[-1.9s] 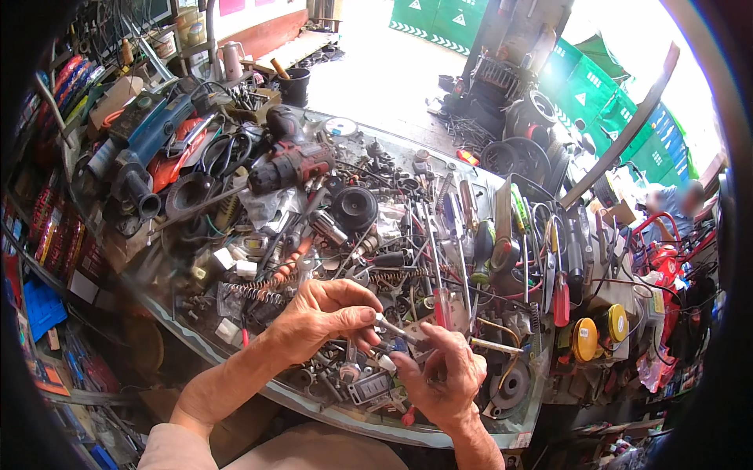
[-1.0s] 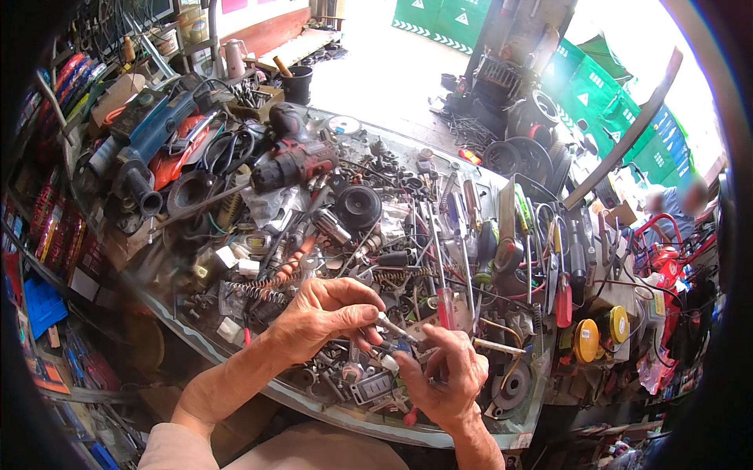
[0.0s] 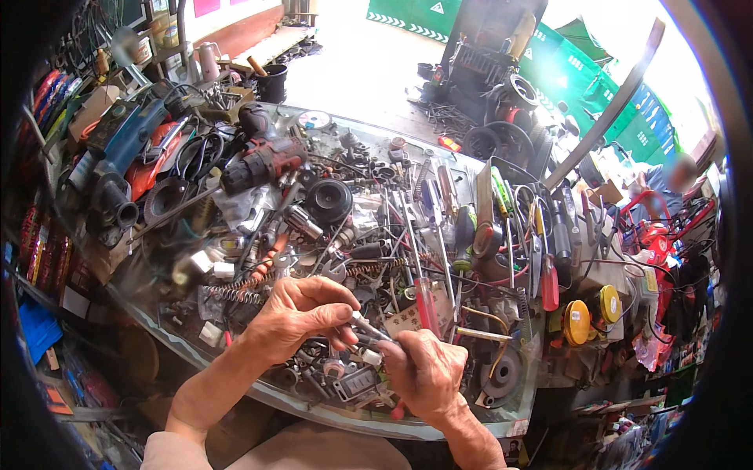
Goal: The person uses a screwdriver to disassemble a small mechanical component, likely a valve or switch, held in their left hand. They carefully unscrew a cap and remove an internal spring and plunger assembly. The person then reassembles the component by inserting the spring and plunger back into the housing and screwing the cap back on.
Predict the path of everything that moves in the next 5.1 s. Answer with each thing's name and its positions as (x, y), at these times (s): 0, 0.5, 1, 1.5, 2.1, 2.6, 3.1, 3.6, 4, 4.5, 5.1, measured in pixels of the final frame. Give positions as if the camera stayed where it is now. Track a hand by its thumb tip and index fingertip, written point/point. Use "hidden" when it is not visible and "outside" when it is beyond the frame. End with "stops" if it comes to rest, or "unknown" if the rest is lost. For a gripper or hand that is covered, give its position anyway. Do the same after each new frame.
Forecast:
small silver metal rod fitting: (372, 329) (372, 329) (372, 324) (371, 328) (375, 328) (371, 329) (518, 267) (406, 308) (391, 215) hidden hidden
small black ring clamp component: hidden hidden hidden hidden hidden hidden hidden hidden hidden (393, 180) (380, 279)
left hand: (345, 309)/(355, 306) (347, 308)/(356, 304) (346, 305)/(356, 302) (344, 305)/(354, 301) (353, 323)/(362, 307) (348, 326)/(355, 308) (336, 292)/(346, 292) (344, 299)/(347, 306) (348, 293)/(353, 303) (366, 307)/(366, 305) (360, 302)/(368, 269)
right hand: (377, 352)/(394, 337) (379, 352)/(396, 337) (377, 347)/(396, 334) (378, 347)/(394, 334) (390, 342)/(401, 337) (391, 343)/(403, 333) (530, 284)/(528, 288) (420, 322)/(432, 317) (398, 221)/(409, 222) (391, 180)/(391, 178) (399, 276)/(386, 277)

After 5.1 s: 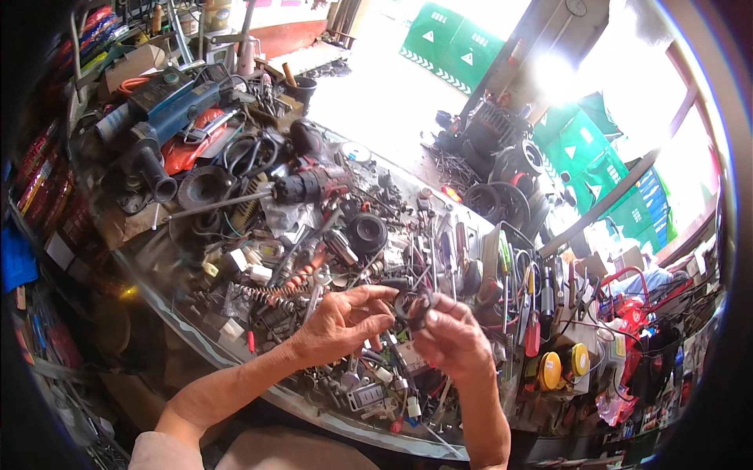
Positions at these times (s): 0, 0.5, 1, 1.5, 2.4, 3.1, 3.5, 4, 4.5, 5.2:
small black ring clamp component: (413, 308) (402, 327) (400, 332) (396, 344) (388, 342) (397, 363) (397, 346) (399, 349) (382, 354) (354, 295)
left hand: (389, 325)/(395, 298) (387, 330)/(395, 320) (393, 336)/(398, 309) (389, 335)/(401, 317) (383, 344)/(385, 322) (385, 358)/(400, 339) (391, 370)/(401, 322) (382, 342)/(389, 326) (373, 332)/(380, 330) (342, 279)/(354, 267)
right hand: (430, 307)/(418, 307) (417, 336)/(406, 330) (408, 348)/(403, 337) (394, 360)/(407, 342) (383, 367)/(396, 353) (395, 361)/(390, 355) (397, 361)/(399, 335) (428, 354)/(379, 346) (400, 366)/(374, 342) (417, 351)/(422, 340)

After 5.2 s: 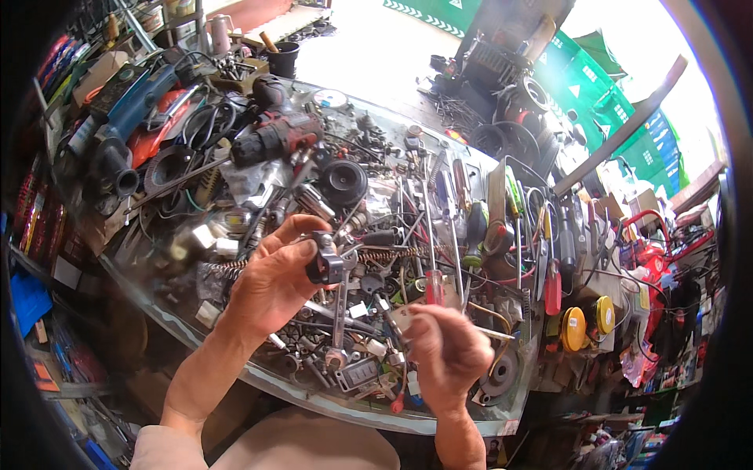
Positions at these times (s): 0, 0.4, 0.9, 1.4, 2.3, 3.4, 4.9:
small black ring clamp component: (324, 258) (324, 252) (325, 249) (308, 238) (291, 228) (300, 230) (304, 229)
long red-handled screwdriver: (431, 254) (432, 254) (450, 250) (414, 291) (421, 261) (388, 289) (404, 287)
left hand: (304, 241)/(322, 225) (308, 237)/(335, 227) (309, 236)/(326, 219) (294, 224)/(310, 208) (276, 217)/(290, 197) (281, 221)/(296, 201) (294, 224)/(302, 204)
right hand: (409, 320)/(414, 306) (423, 305)/(450, 284) (476, 300)/(483, 285) (467, 350)/(473, 340) (458, 338)/(463, 317) (458, 346)/(453, 329) (476, 332)/(465, 323)

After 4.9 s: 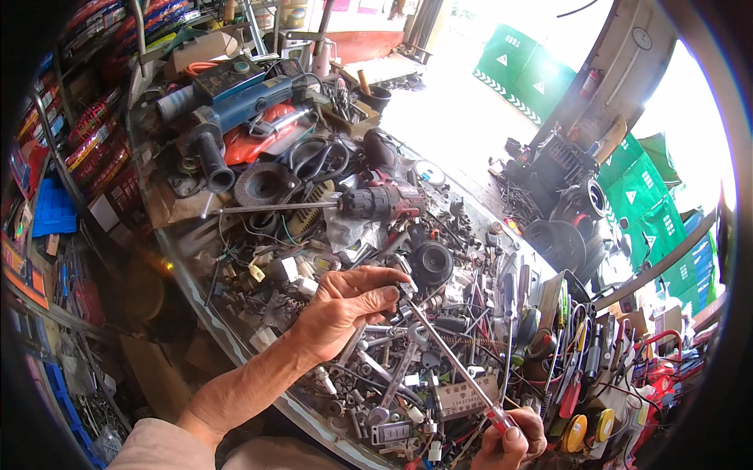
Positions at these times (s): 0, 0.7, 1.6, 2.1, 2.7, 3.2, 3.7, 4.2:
long red-handled screwdriver: (464, 371) (461, 370) (457, 368) (450, 370) (455, 371) (448, 373) (446, 366) (454, 377)
left hand: (391, 293)/(402, 277) (386, 287)/(401, 273) (384, 285)/(398, 274) (391, 295)/(397, 271) (384, 295)/(393, 266) (383, 300)/(393, 268) (372, 281)/(389, 271) (374, 288)/(386, 276)
right hand: (510, 420)/(501, 411) (503, 421)/(496, 410) (497, 427)/(495, 411) (488, 425)/(491, 413) (486, 426)/(492, 417) (482, 430)/(489, 419) (484, 429)/(484, 415) (495, 437)/(490, 423)

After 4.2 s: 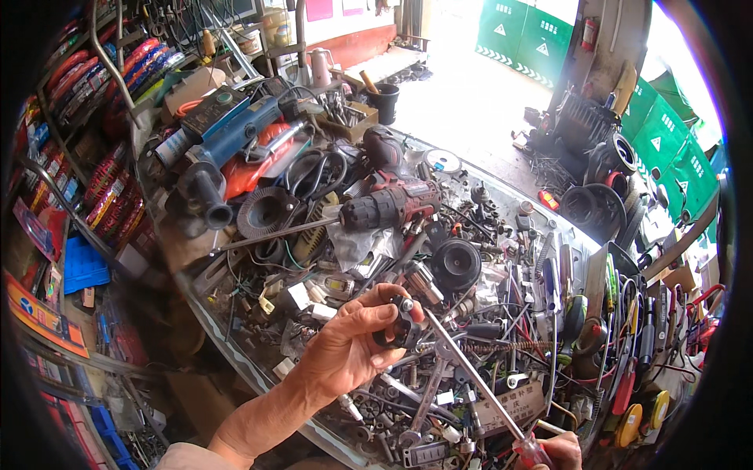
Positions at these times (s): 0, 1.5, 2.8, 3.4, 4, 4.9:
long red-handled screwdriver: (488, 395) (487, 389) (506, 392) (506, 388) (509, 392) (502, 393)
left hand: (385, 307)/(399, 291) (396, 323)/(400, 291) (394, 303)/(409, 298) (399, 303)/(411, 300) (401, 305)/(412, 303) (398, 300)/(407, 298)
right hand: (530, 463)/(529, 442) (546, 435)/(549, 417) (569, 437)/(580, 415) (589, 425)/(579, 408) (568, 442)/(582, 412) (572, 444)/(588, 417)

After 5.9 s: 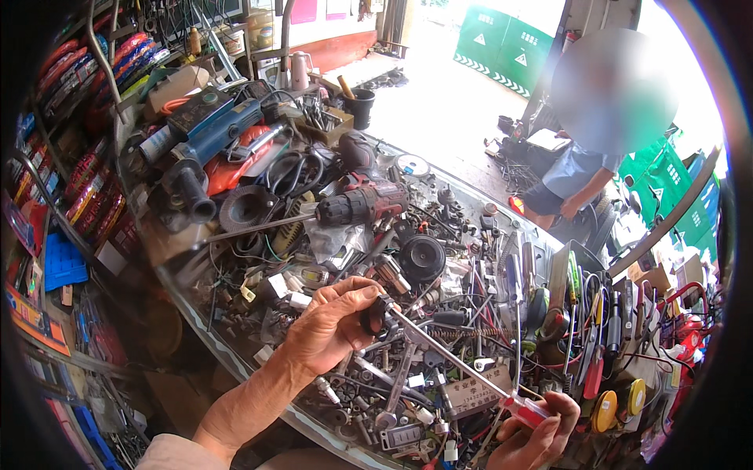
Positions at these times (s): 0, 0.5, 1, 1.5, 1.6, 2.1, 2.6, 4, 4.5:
small black ring clamp component: (376, 315) (374, 313) (374, 313) (376, 313) (376, 313) (378, 313) (378, 313) (430, 392) (483, 379)
long red-handled screwdriver: (469, 371) (466, 370) (466, 369) (468, 369) (468, 369) (471, 373) (472, 369) (499, 354) (499, 354)
left hand: (367, 288)/(378, 285) (367, 287)/(376, 287) (364, 286)/(377, 284) (364, 287)/(377, 285) (366, 288)/(377, 286) (368, 286)/(379, 287) (367, 287)/(378, 287) (430, 383)/(435, 378) (481, 376)/(491, 364)
right hand: (547, 411)/(550, 392) (550, 406)/(543, 393) (544, 408)/(543, 393) (547, 411)/(548, 391) (547, 417)/(553, 393) (545, 419)/(553, 393) (555, 410)/(554, 396) (426, 400)/(448, 387) (481, 386)/(500, 374)

